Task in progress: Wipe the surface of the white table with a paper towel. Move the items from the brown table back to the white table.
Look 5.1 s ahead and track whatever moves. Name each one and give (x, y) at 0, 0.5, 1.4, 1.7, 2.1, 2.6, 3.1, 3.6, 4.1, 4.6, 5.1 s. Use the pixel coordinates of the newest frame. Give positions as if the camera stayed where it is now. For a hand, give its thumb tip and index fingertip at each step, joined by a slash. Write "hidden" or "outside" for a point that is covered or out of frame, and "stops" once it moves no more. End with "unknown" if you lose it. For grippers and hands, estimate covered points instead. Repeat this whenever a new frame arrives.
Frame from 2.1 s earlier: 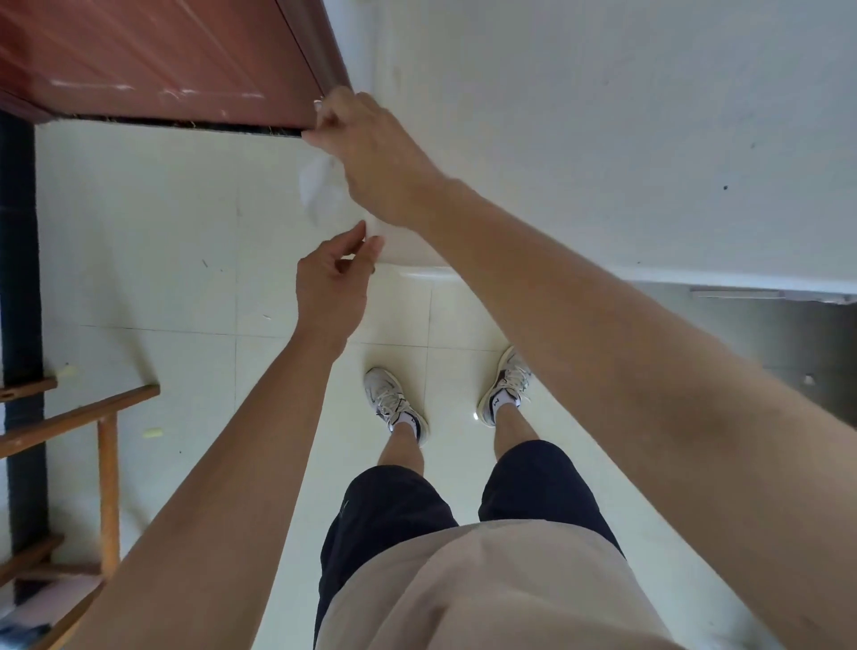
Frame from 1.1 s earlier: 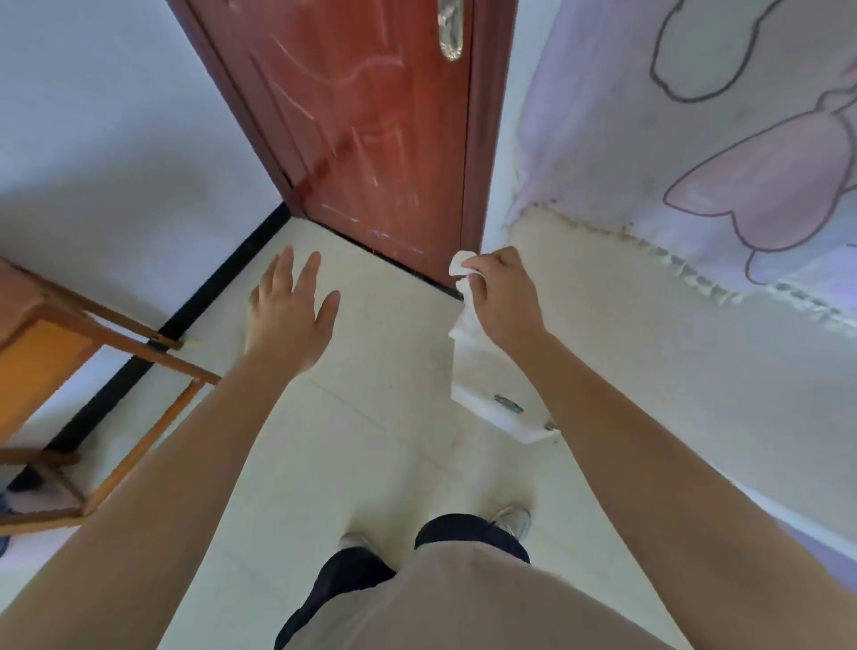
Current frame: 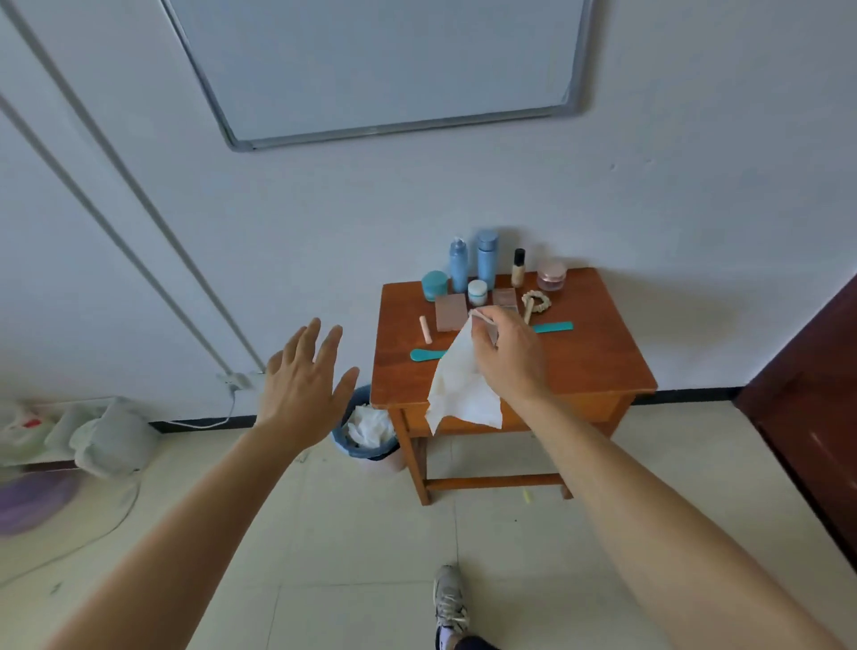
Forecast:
white paper towel: (462, 382) (394, 274) (379, 321) (352, 380) (363, 412) (363, 412) (363, 412) (363, 412) hidden hidden hidden
blue pump bottle: (458, 264) (458, 264) (458, 264) (458, 264) (458, 264) (458, 264) (458, 264) (458, 264) (458, 264) (460, 261) (503, 209)
tall blue capped bottle: (486, 259) (486, 259) (486, 259) (486, 259) (486, 259) (486, 259) (486, 259) (486, 259) (486, 259) (491, 250) (573, 201)
left hand: (355, 367)/(332, 324) (314, 256)/(303, 228) (302, 344)/(310, 328) (316, 414)/(326, 398) (322, 443)/(333, 426) (309, 321)/(312, 304) (364, 225)/(371, 203) (460, 253)/(457, 222) (466, 254)/(457, 226) (466, 260)/(463, 236) (513, 213)/(505, 181)
right hand: (476, 318)/(474, 311) (390, 227)/(389, 230) (349, 324)/(349, 323) (356, 377)/(358, 375) (365, 438)/(367, 429) (347, 331)/(359, 318) (421, 241)/(444, 216) (518, 254)/(542, 221) (491, 243)/(508, 217) (479, 250)/(495, 229) (557, 201)/(587, 172)

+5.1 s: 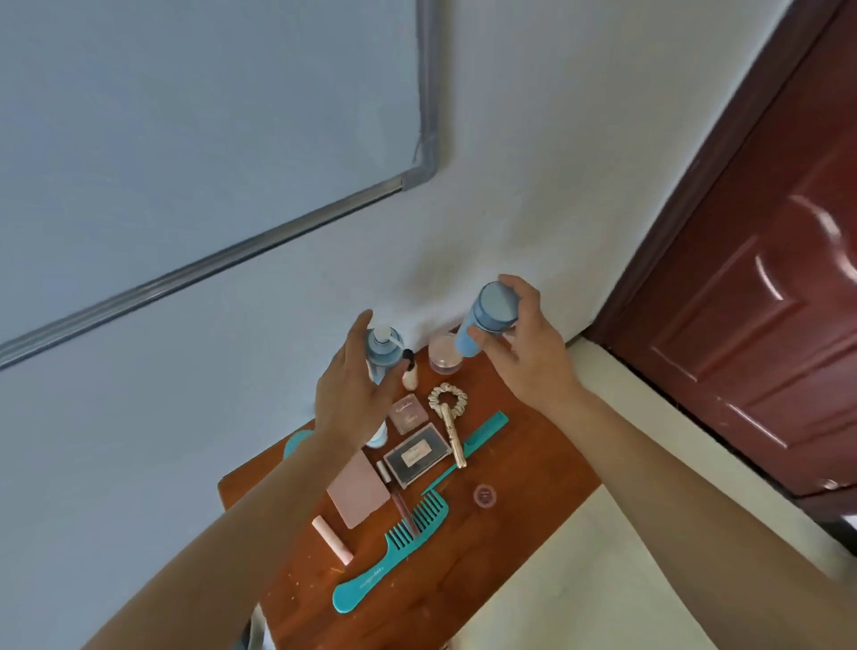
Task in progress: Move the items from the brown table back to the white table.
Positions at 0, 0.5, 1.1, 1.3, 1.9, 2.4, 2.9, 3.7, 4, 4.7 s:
blue pump bottle: (383, 351) outside hidden hidden hidden outside outside outside outside hidden
tall blue capped bottle: (487, 316) outside hidden hidden hidden hidden outside outside outside hidden
left hand: (407, 361)/(370, 312) outside unknown
right hand: (473, 332)/(500, 279) outside unknown

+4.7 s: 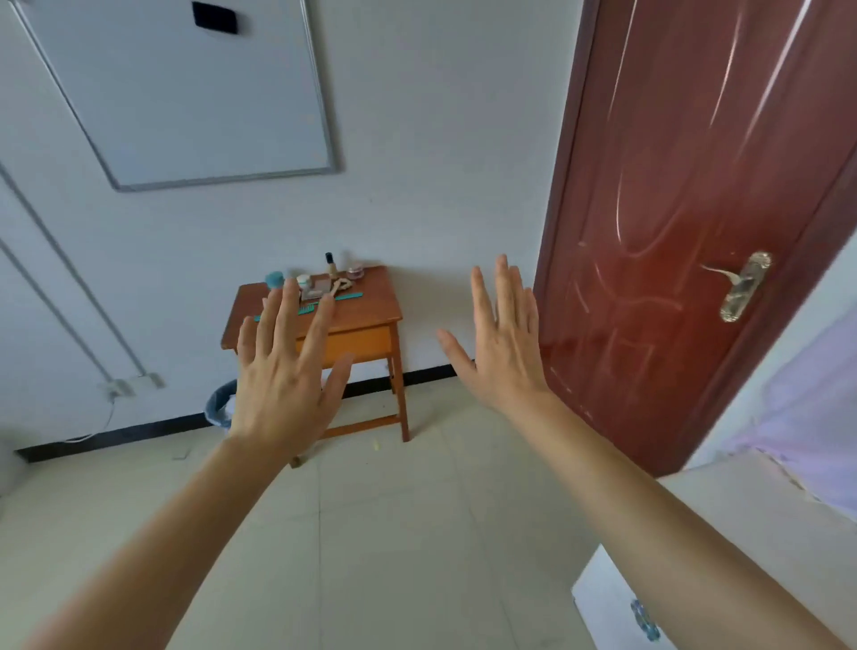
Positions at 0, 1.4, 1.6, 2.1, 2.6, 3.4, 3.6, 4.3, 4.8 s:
teal round jar: (274, 280) (274, 280) (274, 280) (274, 280) (275, 276) (325, 222) (372, 218) (588, 306) outside
small white-lidded jar: (304, 283) (304, 283) (304, 283) (304, 283) (303, 276) (360, 233) (407, 233) (609, 375) outside
left hand: (345, 356)/(324, 298) (273, 225)/(262, 205) (267, 224)/(256, 208) (279, 267)/(273, 257) (279, 276)/(271, 267) (326, 228)/(325, 212) (370, 224)/(373, 207) (577, 316)/(602, 293) outside
right hand: (444, 328)/(483, 270) (313, 224)/(323, 203) (308, 220)/(317, 201) (303, 263)/(305, 249) (299, 275)/(301, 266) (349, 233)/(362, 223) (395, 234)/(411, 222) (588, 363)/(631, 361) outside

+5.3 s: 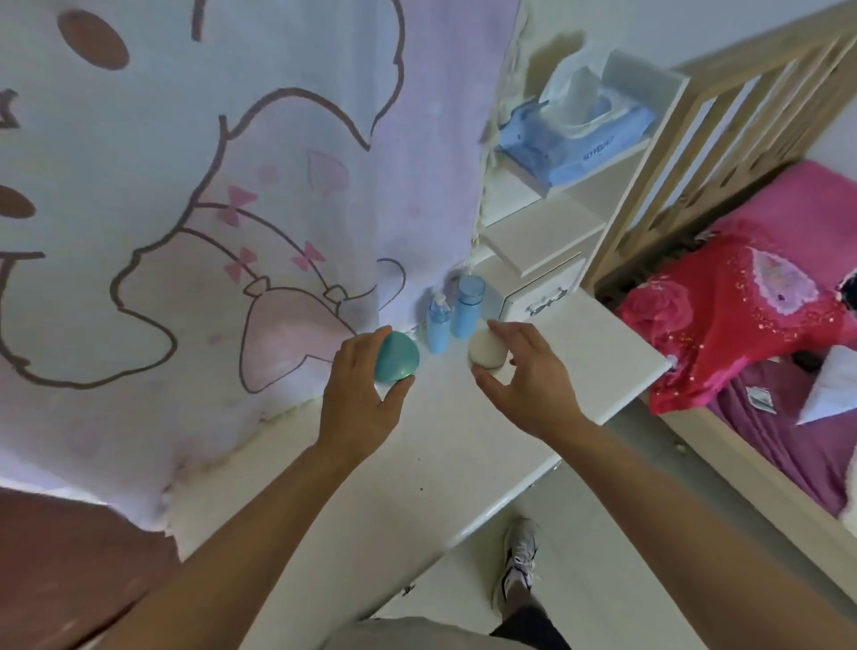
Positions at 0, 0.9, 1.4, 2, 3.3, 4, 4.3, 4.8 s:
teal round jar: (395, 358) (468, 353) stops
left hand: (408, 374)/(386, 327) (482, 361)/(461, 346) (458, 362)/(436, 346) outside unknown
right hand: (476, 368)/(494, 323) (501, 348)/(498, 333) (510, 348)/(499, 337) (246, 624)/(182, 558) unknown

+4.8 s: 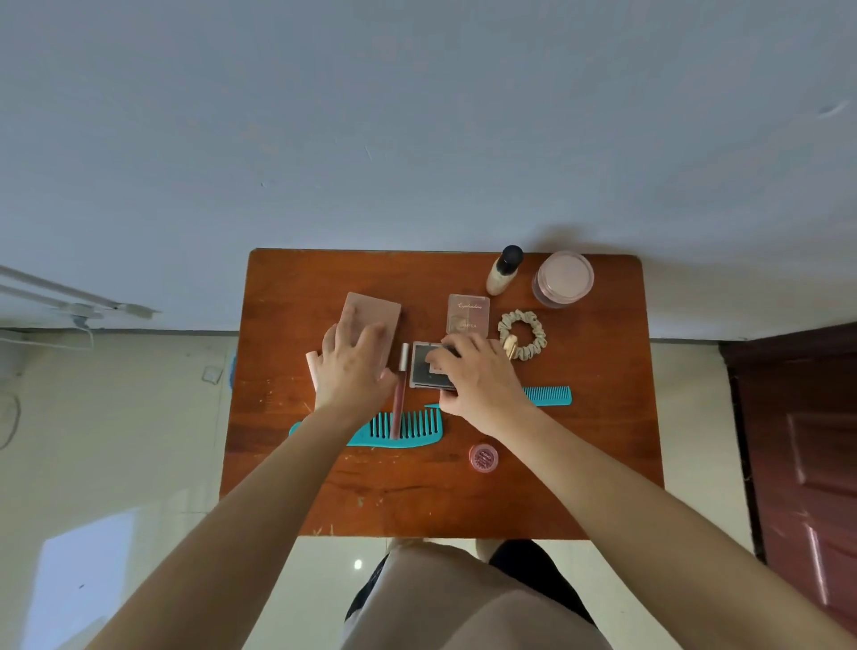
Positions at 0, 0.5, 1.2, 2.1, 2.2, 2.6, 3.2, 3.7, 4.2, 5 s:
pink-brown rectangular palette: (367, 330) (370, 253) outside hidden hidden hidden outside outside outside outside
dark rectangular makeup compact: (439, 366) (516, 308) outside hidden hidden hidden outside outside outside hidden
left hand: (391, 371)/(387, 332) (402, 316)/(378, 243) outside unknown
right hand: (442, 396)/(436, 360) (502, 352)/(528, 294) outside unknown

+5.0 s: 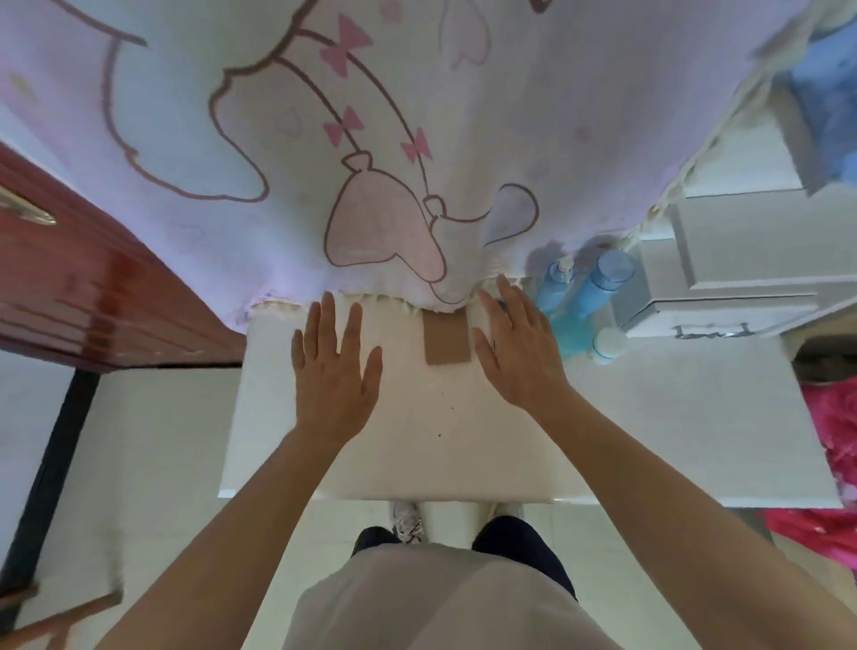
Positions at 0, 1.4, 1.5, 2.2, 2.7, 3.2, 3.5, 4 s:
right hand: (478, 330)/(486, 294) outside outside outside outside outside outside outside

